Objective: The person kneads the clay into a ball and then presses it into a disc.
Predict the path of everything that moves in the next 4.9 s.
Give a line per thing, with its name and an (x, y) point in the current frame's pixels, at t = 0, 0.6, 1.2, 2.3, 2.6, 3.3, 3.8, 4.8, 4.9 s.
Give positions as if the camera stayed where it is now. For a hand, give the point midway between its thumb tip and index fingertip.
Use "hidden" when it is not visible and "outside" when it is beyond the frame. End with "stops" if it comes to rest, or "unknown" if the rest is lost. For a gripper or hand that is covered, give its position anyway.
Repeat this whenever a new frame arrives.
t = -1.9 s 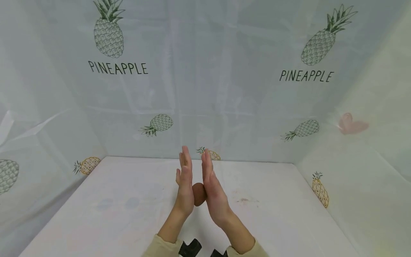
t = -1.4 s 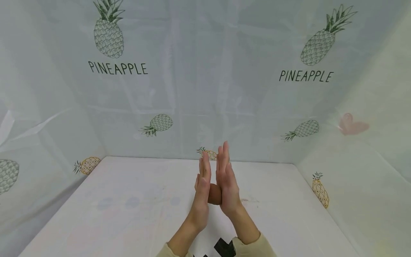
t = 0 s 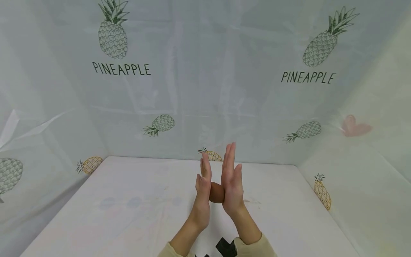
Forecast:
brown clay ball: (216, 193) (195, 193) (215, 192) (210, 193) (195, 192) (211, 191) (219, 191) (190, 193) (188, 193)
left hand: (204, 167) (178, 155) (203, 166) (198, 163) (177, 155) (199, 163) (210, 169) (172, 154) (169, 154)
right hand: (239, 154) (209, 164) (229, 155) (220, 157) (209, 164) (231, 154) (240, 152) (203, 167) (201, 167)

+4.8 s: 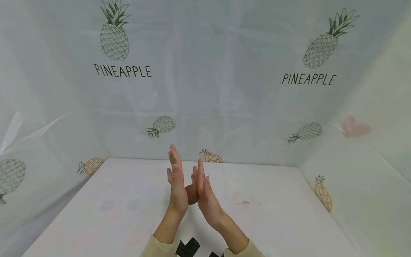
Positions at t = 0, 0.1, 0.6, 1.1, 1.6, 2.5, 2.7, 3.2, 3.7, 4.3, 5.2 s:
brown clay ball: (191, 194) (189, 194) (195, 190) (217, 192) (213, 192) (215, 194) (223, 195) (222, 197) (201, 197) (220, 198) (202, 197)
left hand: (173, 156) (170, 156) (181, 158) (208, 169) (202, 166) (205, 168) (215, 173) (216, 176) (185, 161) (209, 172) (184, 161)
right hand: (204, 168) (202, 169) (215, 163) (234, 155) (224, 159) (240, 158) (250, 154) (235, 156) (212, 164) (237, 156) (216, 163)

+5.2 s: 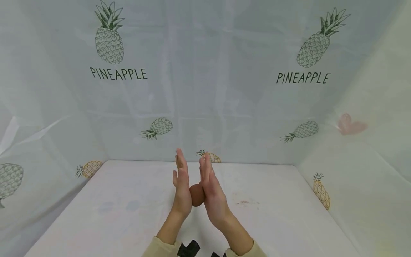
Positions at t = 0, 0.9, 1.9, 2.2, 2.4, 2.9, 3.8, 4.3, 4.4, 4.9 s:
brown clay ball: (197, 195) (195, 196) (209, 195) (205, 195) (204, 195) (215, 193) (200, 192) (217, 191) (219, 191) (199, 194)
left hand: (180, 160) (182, 160) (202, 169) (196, 165) (194, 164) (206, 170) (187, 162) (208, 169) (211, 171) (186, 161)
right hand: (211, 161) (203, 165) (220, 160) (214, 163) (216, 163) (228, 157) (213, 161) (232, 156) (233, 155) (208, 166)

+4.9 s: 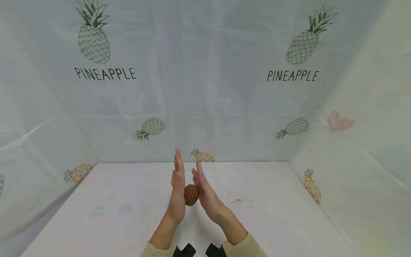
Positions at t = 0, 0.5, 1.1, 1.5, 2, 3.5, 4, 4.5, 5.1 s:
brown clay ball: (191, 195) (193, 192) (207, 192) (189, 195) (203, 194) (190, 195) (203, 195) stops
left hand: (177, 162) (178, 163) (196, 171) (173, 163) (192, 169) (173, 162) (191, 168) stops
right hand: (200, 166) (208, 161) (218, 158) (200, 165) (214, 158) (199, 167) (220, 159) (213, 160) (220, 158)

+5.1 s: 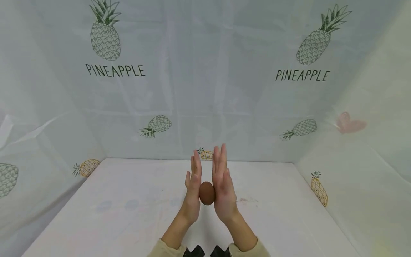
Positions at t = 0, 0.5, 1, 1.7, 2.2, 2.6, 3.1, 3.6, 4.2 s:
brown clay ball: (207, 193) (211, 193) (195, 193) (209, 193) (193, 192) (208, 191) (203, 192) (197, 192) (214, 191)
left hand: (196, 165) (203, 168) (179, 159) (199, 167) (177, 158) (197, 165) (192, 163) (184, 159) (203, 168)
right hand: (227, 157) (222, 156) (210, 162) (219, 158) (205, 163) (223, 156) (212, 160) (207, 163) (232, 153)

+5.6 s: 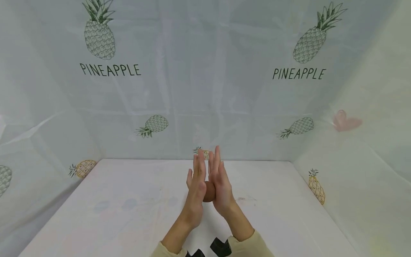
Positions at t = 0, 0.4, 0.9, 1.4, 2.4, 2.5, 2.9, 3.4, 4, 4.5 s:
brown clay ball: (209, 191) (190, 193) (209, 190) (194, 193) (212, 191) (209, 192) (196, 192) (206, 190) (198, 193) (196, 191)
left hand: (201, 167) (175, 157) (198, 165) (182, 159) (203, 169) (200, 167) (186, 160) (195, 165) (187, 161) (183, 160)
right hand: (221, 154) (204, 161) (225, 153) (204, 160) (227, 153) (221, 154) (209, 159) (226, 153) (208, 159) (213, 157)

